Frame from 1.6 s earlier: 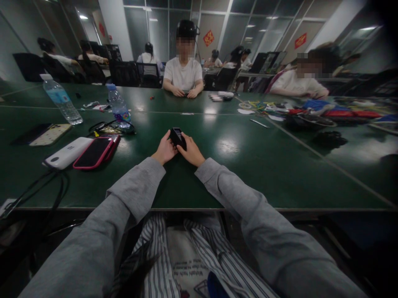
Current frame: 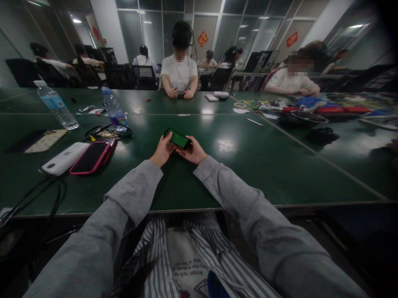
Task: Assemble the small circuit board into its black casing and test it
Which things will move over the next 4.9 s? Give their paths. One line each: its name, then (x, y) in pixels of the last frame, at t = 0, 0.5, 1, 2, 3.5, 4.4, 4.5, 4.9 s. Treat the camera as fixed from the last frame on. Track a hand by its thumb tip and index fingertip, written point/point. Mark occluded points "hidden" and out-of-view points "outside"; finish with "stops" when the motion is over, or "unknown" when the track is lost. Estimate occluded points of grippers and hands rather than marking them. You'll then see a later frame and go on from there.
small green circuit board with display: (178, 139) (174, 138) (173, 139) hidden (172, 141) (172, 141) stops
black plastic casing: (178, 139) (174, 138) (173, 139) (179, 136) (188, 137) (185, 138) (183, 138) (178, 138)
left hand: (173, 132)/(170, 133) (167, 133)/(166, 134) (167, 133)/(167, 134) (168, 132)/(176, 137) (164, 129)/(174, 135) (166, 131)/(175, 136) stops
right hand: (186, 136)/(178, 140) (179, 139)/(181, 138) (179, 139)/(181, 139) (182, 143)/(182, 131) (192, 130)/(189, 134) (189, 133)/(187, 136) (186, 134)/(187, 135) (178, 138)/(182, 132)

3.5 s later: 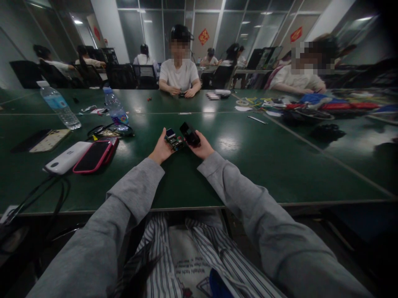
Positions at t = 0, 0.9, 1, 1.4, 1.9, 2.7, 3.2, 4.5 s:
small green circuit board with display: (173, 139) (173, 140) (174, 140) (172, 143) (177, 138) (186, 131) (181, 137) hidden
black plastic casing: (190, 135) (186, 136) (184, 136) (179, 136) (177, 137) (186, 133) (182, 137) (188, 132)
left hand: (165, 128)/(175, 133) (167, 129)/(177, 134) (167, 129)/(177, 134) (169, 129)/(179, 134) (168, 129)/(177, 135) (184, 137)/(180, 131) (183, 137)/(178, 133) (169, 130)/(177, 133)
right hand: (194, 128)/(190, 132) (190, 131)/(189, 134) (188, 132)/(188, 133) (180, 136)/(184, 130) (178, 139)/(180, 130) (192, 130)/(188, 134) (188, 132)/(184, 137) (188, 133)/(190, 129)

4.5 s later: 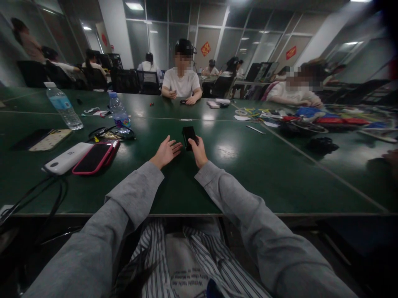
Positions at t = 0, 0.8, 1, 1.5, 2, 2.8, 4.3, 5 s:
small green circuit board with display: hidden hidden (172, 144) (177, 145) (177, 144) (177, 145) (189, 137) (184, 140)
black plastic casing: (189, 138) (178, 143) (180, 139) (193, 139) (193, 140) (189, 140) (189, 139) (184, 141)
left hand: (171, 136)/(178, 139) (170, 136)/(176, 142) (169, 136)/(177, 142) (170, 137)/(177, 141) (172, 136)/(178, 140) (171, 136)/(177, 140) (178, 139)/(178, 135) (178, 139)/(178, 142)
right hand: (189, 140)/(191, 136) (180, 150)/(180, 136) (181, 146)/(183, 131) (196, 137)/(198, 136) (197, 138)/(194, 139) (196, 136)/(190, 139) (196, 139)/(187, 139) (190, 141)/(183, 143)

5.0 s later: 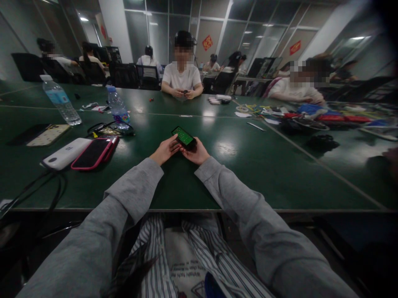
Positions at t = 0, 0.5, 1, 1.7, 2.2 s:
small green circuit board with display: (184, 136) (182, 139) (179, 143) hidden hidden
black plastic casing: (184, 137) (182, 140) (180, 144) (174, 142) (175, 141)
left hand: (178, 135)/(178, 138) (177, 134)/(176, 137) (173, 133)/(177, 137) (167, 129)/(179, 135) (167, 129)/(179, 136)
right hand: (190, 138)/(183, 139) (188, 138)/(182, 140) (184, 138)/(183, 139) (176, 149)/(178, 135) (172, 150)/(178, 133)

